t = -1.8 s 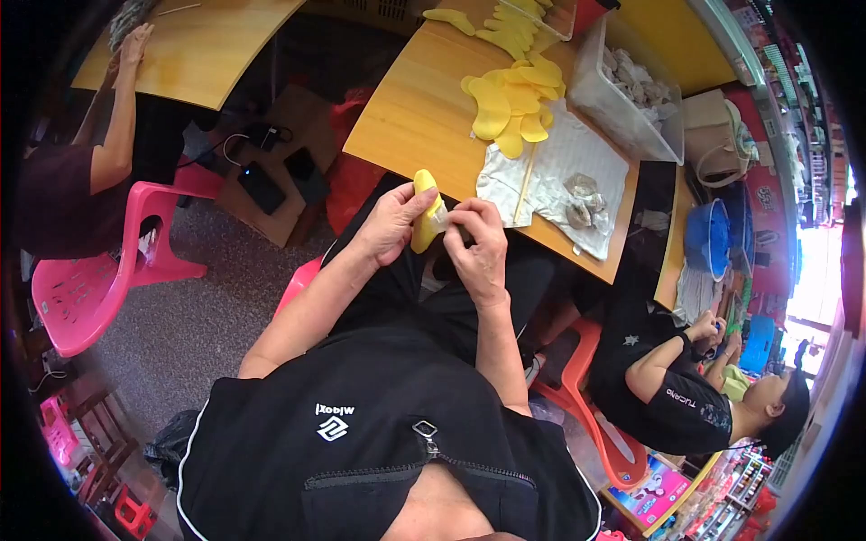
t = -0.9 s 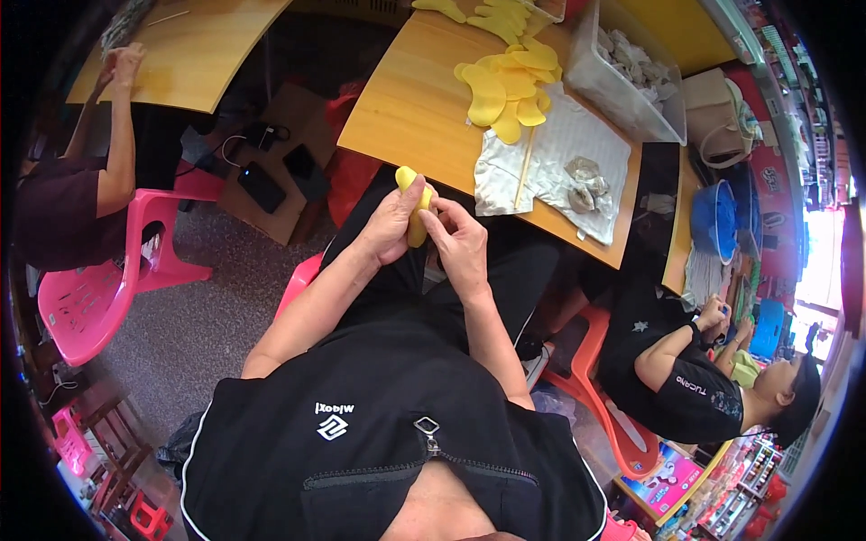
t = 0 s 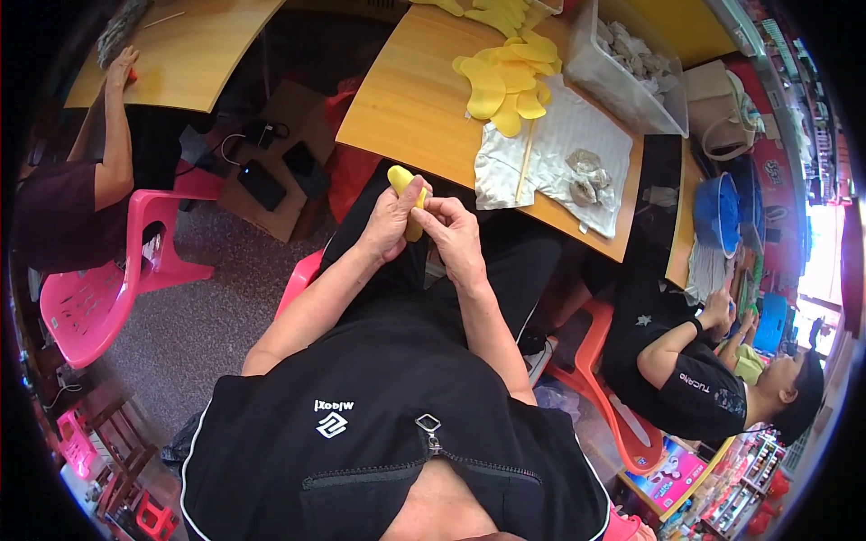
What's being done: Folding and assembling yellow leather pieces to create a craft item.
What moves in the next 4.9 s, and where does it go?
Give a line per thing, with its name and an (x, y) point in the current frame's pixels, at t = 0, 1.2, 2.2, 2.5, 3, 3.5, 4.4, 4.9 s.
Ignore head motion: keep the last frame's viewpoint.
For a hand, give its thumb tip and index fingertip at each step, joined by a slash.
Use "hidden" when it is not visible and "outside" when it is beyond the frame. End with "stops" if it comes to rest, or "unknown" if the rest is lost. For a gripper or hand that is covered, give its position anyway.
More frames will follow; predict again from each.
stuffed yellow banana-shaped piece: (409, 197) (406, 194) (415, 202) (419, 214) (435, 193) (432, 212) (426, 201) (426, 202)
left hand: (416, 179)/(427, 192) (426, 182)/(428, 190) (426, 170)/(433, 189) (431, 174)/(436, 190) (416, 191)/(443, 190) (436, 177)/(457, 202) (423, 174)/(441, 185) (424, 178)/(440, 185)
right hand: (417, 210)/(419, 208) (418, 211)/(418, 214) (426, 217)/(428, 217) (435, 216)/(434, 220) (476, 204)/(477, 197) (459, 230)/(462, 215) (440, 220)/(441, 207) (440, 214)/(435, 211)

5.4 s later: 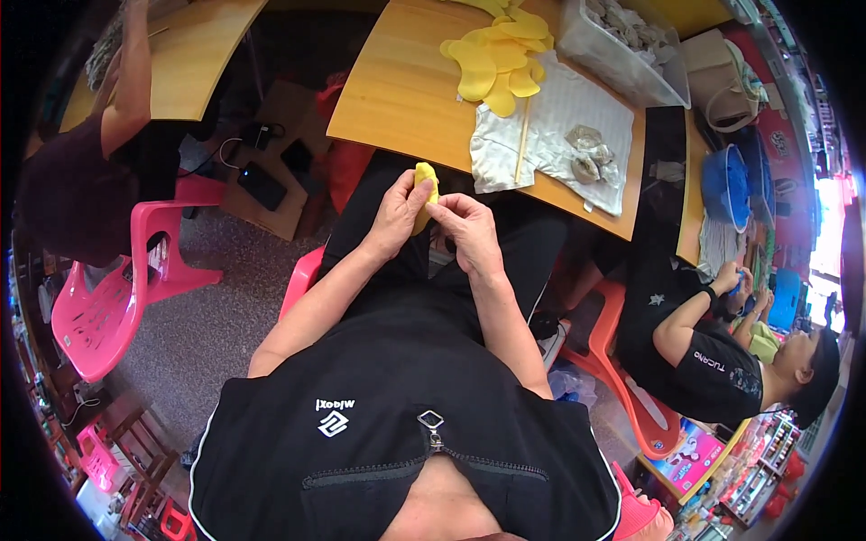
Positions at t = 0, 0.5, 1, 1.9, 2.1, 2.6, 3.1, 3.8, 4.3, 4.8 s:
stuffed yellow banana-shaped piece: (425, 192) (424, 198) (425, 195) (427, 205) (429, 205) (429, 206) (430, 207) (433, 212) (434, 209) (424, 188)
left hand: (428, 180)/(434, 187) (424, 182)/(431, 190) (427, 184)/(434, 188) (431, 195)/(435, 198) (428, 194)/(433, 194) (426, 193)/(433, 193) (424, 191)/(434, 188) (426, 192)/(438, 193) (426, 187)/(438, 188) (406, 166)/(419, 164)
right hand: (432, 204)/(430, 203) (438, 199)/(435, 204) (434, 201)/(430, 202) (438, 205)/(434, 211) (440, 203)/(439, 209) (436, 209)/(442, 216) (448, 202)/(445, 208) (439, 224)/(444, 222) (444, 221)/(444, 218) (435, 203)/(446, 184)

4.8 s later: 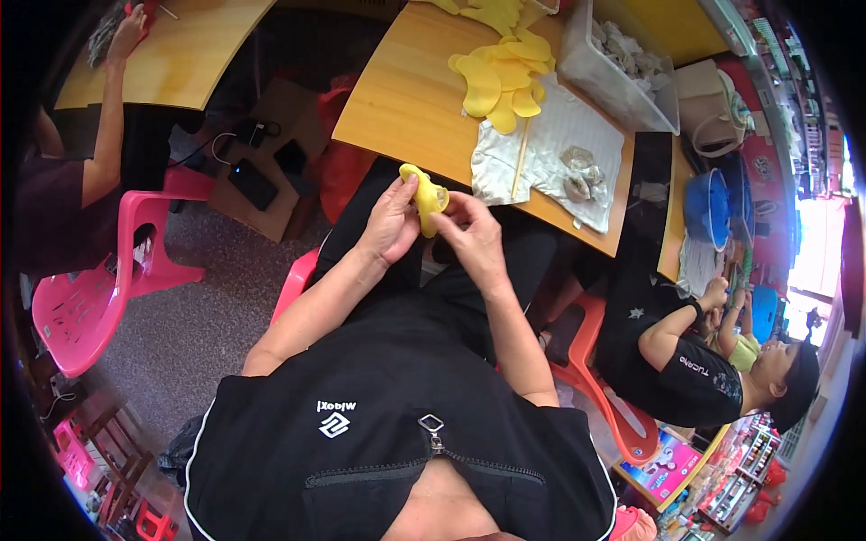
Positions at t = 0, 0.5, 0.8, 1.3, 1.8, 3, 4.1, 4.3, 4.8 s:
stuffed yellow banana-shaped piece: (426, 199) (452, 110) (477, 91) (454, 134) (419, 188) (439, 159) (444, 127) (461, 97) (429, 187)
left hand: (411, 176)/(423, 175) (379, 190)/(398, 186) (387, 195)/(403, 194) (406, 197)/(414, 192) (413, 174)/(425, 192) (395, 163)/(404, 156) (381, 164)/(394, 168) (368, 180)/(380, 185) (423, 193)/(423, 185)
right hand: (436, 215)/(447, 196) (455, 130)/(465, 120) (473, 112)/(483, 113) (459, 147)/(468, 146) (454, 184)/(451, 147) (441, 160)/(438, 159) (458, 126)/(464, 122) (471, 107)/(479, 101) (430, 155)/(424, 160)

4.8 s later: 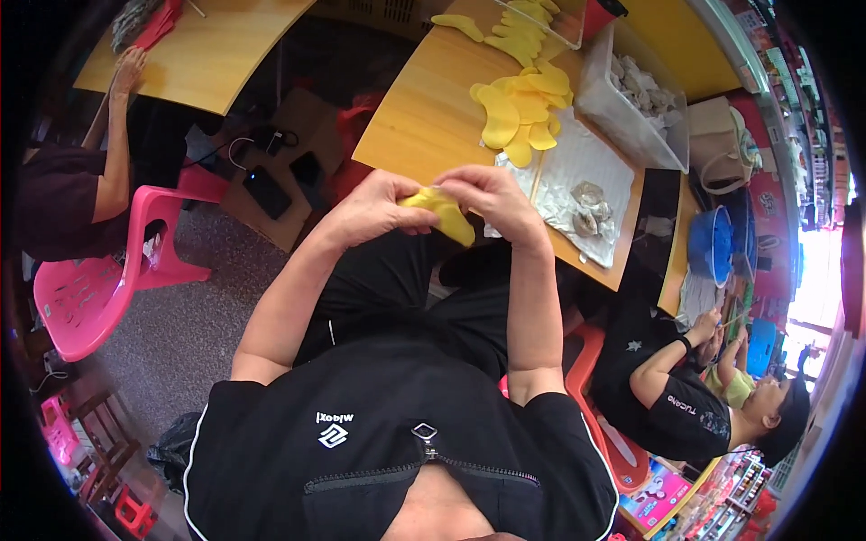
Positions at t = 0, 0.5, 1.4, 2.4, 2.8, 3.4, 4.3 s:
stuffed yellow banana-shaped piece: (441, 214) (424, 216) (453, 10) (468, 14) stops
unstuffed yellow banana-shaped piece: (501, 116) (501, 116) (501, 116) (501, 116) (501, 116) (466, 177) (473, 220)
left hand: (436, 221)/(436, 212) (424, 219)/(425, 210) (462, 5)/(464, 3) outside (430, 207)/(439, 208) (462, 189)/(473, 184) (472, 223)/(470, 227)
right hand: (445, 185)/(438, 188) (447, 231)/(442, 220) (408, 278)/(407, 281) (472, 250)/(462, 240) (509, 120)/(522, 126) (478, 216)/(488, 205) (486, 240)/(490, 231)

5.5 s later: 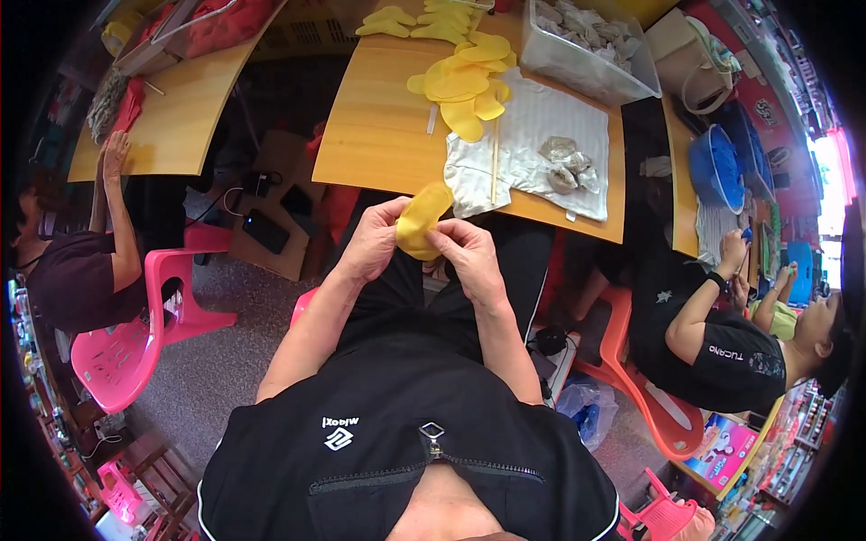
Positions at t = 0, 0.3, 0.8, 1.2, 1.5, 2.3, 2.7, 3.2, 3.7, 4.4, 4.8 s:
unstuffed yellow banana-shaped piece: (422, 222) (411, 230) (411, 229) (421, 210) (428, 224) (425, 229) (428, 227) (418, 212) (406, 219) (396, 220) (416, 220)
left hand: (420, 219)/(429, 205) (412, 222)/(419, 211) (415, 217)/(421, 210) (424, 209)/(423, 200) (430, 228)/(427, 216) (430, 231)/(430, 235) (416, 224)/(414, 218) (425, 215)/(421, 206) (410, 211)/(417, 204) (400, 208)/(408, 196) (419, 214)/(422, 205)
right hand: (433, 231)/(429, 232) (414, 245)/(414, 245) (417, 241)/(420, 238) (422, 230)/(427, 225) (440, 225)/(442, 224) (441, 228)/(441, 225) (445, 228)/(440, 232) (414, 241)/(415, 240) (391, 250)/(390, 251) (412, 233)/(412, 226) (432, 222)/(433, 215)

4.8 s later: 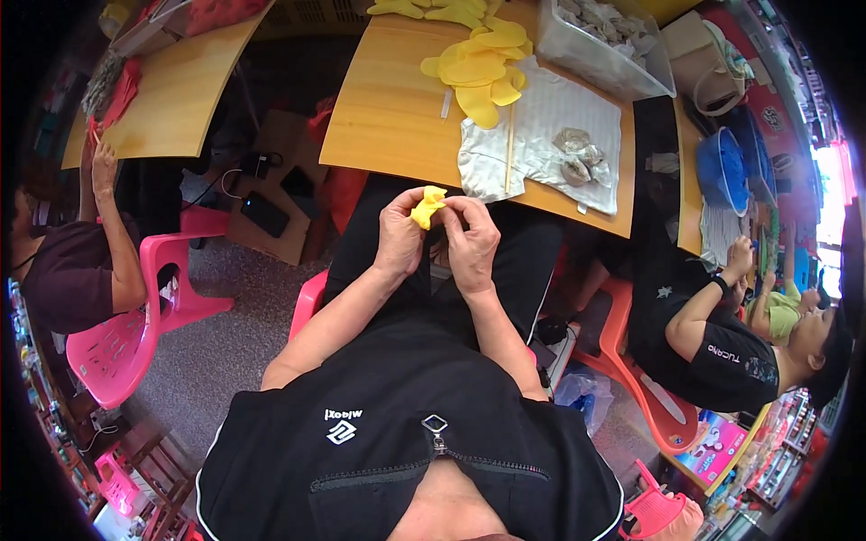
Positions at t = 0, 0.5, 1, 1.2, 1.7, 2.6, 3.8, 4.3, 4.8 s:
unstuffed yellow banana-shaped piece: (428, 207) (451, 220) (437, 203) (444, 208) (428, 207) (402, 234) stops
left hand: (431, 200)/(434, 191) (448, 231)/(453, 236) (426, 201)/(439, 206) (427, 200)/(437, 194) (406, 190)/(407, 184) (398, 214)/(396, 210) (394, 204)/(401, 205) stops
right hand: (445, 210)/(447, 202) (451, 216)/(444, 213) (462, 211)/(463, 208) (469, 212)/(465, 212) (466, 217)/(461, 218) (459, 194)/(460, 189) (414, 223)/(413, 213) (414, 227)/(410, 221) (419, 222)/(418, 206)

